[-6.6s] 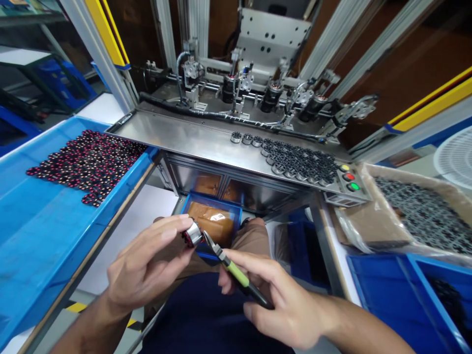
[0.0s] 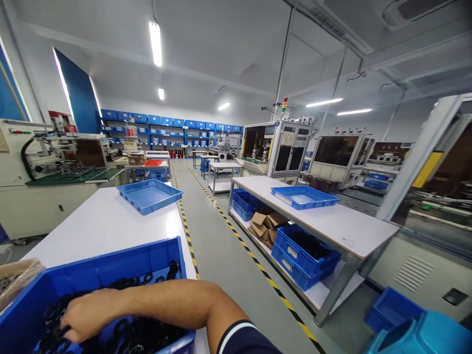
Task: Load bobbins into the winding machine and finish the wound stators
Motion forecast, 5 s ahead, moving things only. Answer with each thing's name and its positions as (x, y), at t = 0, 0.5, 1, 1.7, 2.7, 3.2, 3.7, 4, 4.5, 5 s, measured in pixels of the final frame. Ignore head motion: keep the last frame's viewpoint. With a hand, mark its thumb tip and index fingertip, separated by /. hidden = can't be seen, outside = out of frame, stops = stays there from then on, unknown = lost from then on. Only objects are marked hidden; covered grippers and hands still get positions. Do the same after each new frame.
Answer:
black plastic bobbin: hidden hidden hidden hidden hidden hidden hidden (59, 347) outside hidden

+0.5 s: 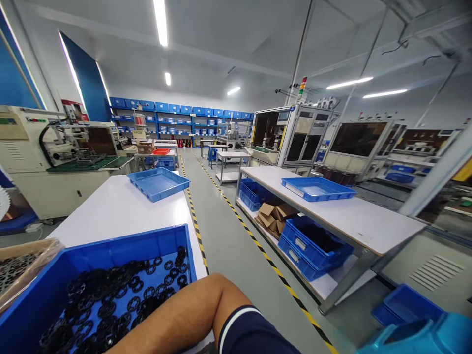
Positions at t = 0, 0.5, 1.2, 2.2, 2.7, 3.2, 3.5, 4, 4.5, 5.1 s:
black plastic bobbin: hidden hidden hidden hidden hidden hidden (85, 316) outside hidden hidden

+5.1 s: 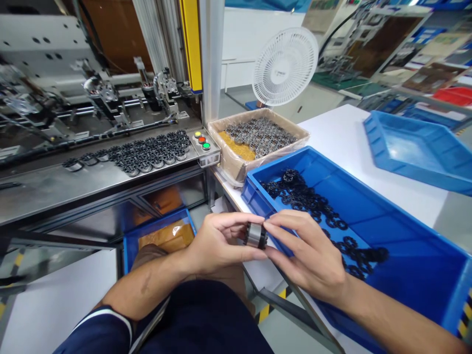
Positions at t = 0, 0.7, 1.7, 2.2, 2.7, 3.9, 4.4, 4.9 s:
silver stator core: (254, 235) (256, 245) (51, 175) (52, 166) stops
silver stator core: hidden hidden hidden hidden hidden (244, 197) (255, 239) (254, 235)
black plastic bobbin: (263, 237) (265, 249) hidden hidden hidden hidden hidden hidden
black plastic bobbin: hidden hidden hidden hidden hidden (277, 208) (263, 245) (262, 238)
left hand: (264, 263)/(265, 222) (264, 279)/(269, 234) (69, 172)/(62, 166) (73, 167)/(67, 161) (173, 134)/(170, 114) (255, 206)/(254, 185) (261, 268)/(264, 224) (260, 263)/(265, 219)
right hand: (268, 244)/(262, 229) (271, 258)/(268, 244) unknown

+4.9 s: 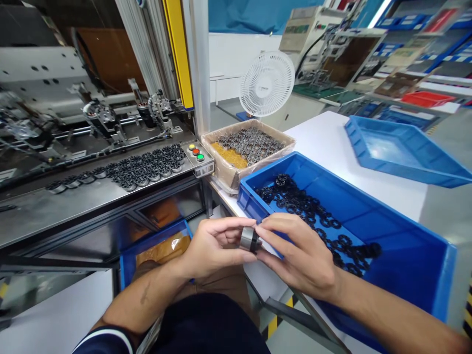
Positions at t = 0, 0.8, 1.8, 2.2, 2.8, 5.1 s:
silver stator core: (248, 238) (255, 238) (221, 222) (241, 238) (242, 244) (55, 187)
black plastic bobbin: (255, 241) (253, 245) (219, 223) (239, 236) (238, 243) hidden
left hand: (255, 265)/(256, 222) (252, 248)/(265, 224) (233, 237)/(235, 208) (262, 270)/(258, 225) (261, 275)/(258, 230) (245, 161)/(243, 156)
right hand: (260, 248)/(256, 233) (260, 227)/(254, 199) (273, 202)/(271, 191) (264, 250)/(257, 240) (264, 250)/(253, 242) (279, 224)/(279, 232)

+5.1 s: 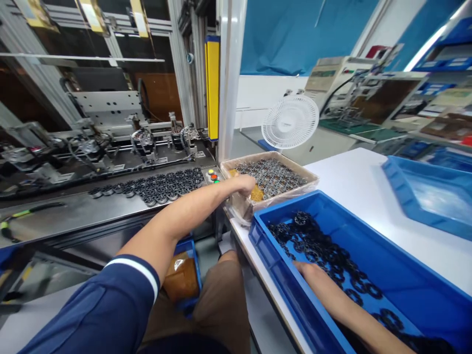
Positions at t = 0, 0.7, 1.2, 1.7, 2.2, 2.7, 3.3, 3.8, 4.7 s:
silver stator core: hidden (211, 270) (233, 286) (248, 301) (245, 302) (249, 311) (231, 280) (210, 266) (247, 299)
black plastic bobbin: hidden (278, 255) (257, 299) (262, 302) (258, 303) (259, 311) (230, 275) (218, 262) (243, 291)
left hand: (259, 193)/(258, 188) (229, 300)/(231, 253) (245, 309)/(252, 266) (263, 337)/(265, 282) (255, 335)/(260, 281) (257, 347)/(266, 287) (248, 296)/(254, 265) (231, 289)/(240, 248) (261, 336)/(267, 281)
right hand: (293, 274)/(292, 285) (282, 261)/(281, 255) (267, 297)/(262, 292) (272, 299)/(261, 290) (264, 308)/(259, 292) (263, 325)/(259, 309) (280, 265)/(273, 262) unknown

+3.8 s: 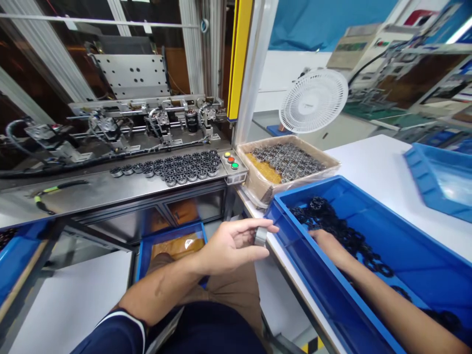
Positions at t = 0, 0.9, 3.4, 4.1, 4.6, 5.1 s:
silver stator core: (261, 236) (300, 266) (118, 173) stops
silver stator core: hidden hidden hidden (272, 165) (296, 267) (299, 267)
black plastic bobbin: (254, 236) (283, 262) hidden hidden hidden hidden
black plastic bobbin: hidden hidden hidden (321, 242) (308, 278) (309, 273)
left hand: (272, 259)/(277, 224) (305, 300)/(308, 254) (261, 161)/(258, 155) (285, 173)/(282, 166) (304, 298)/(305, 249) (309, 304)/(310, 255)

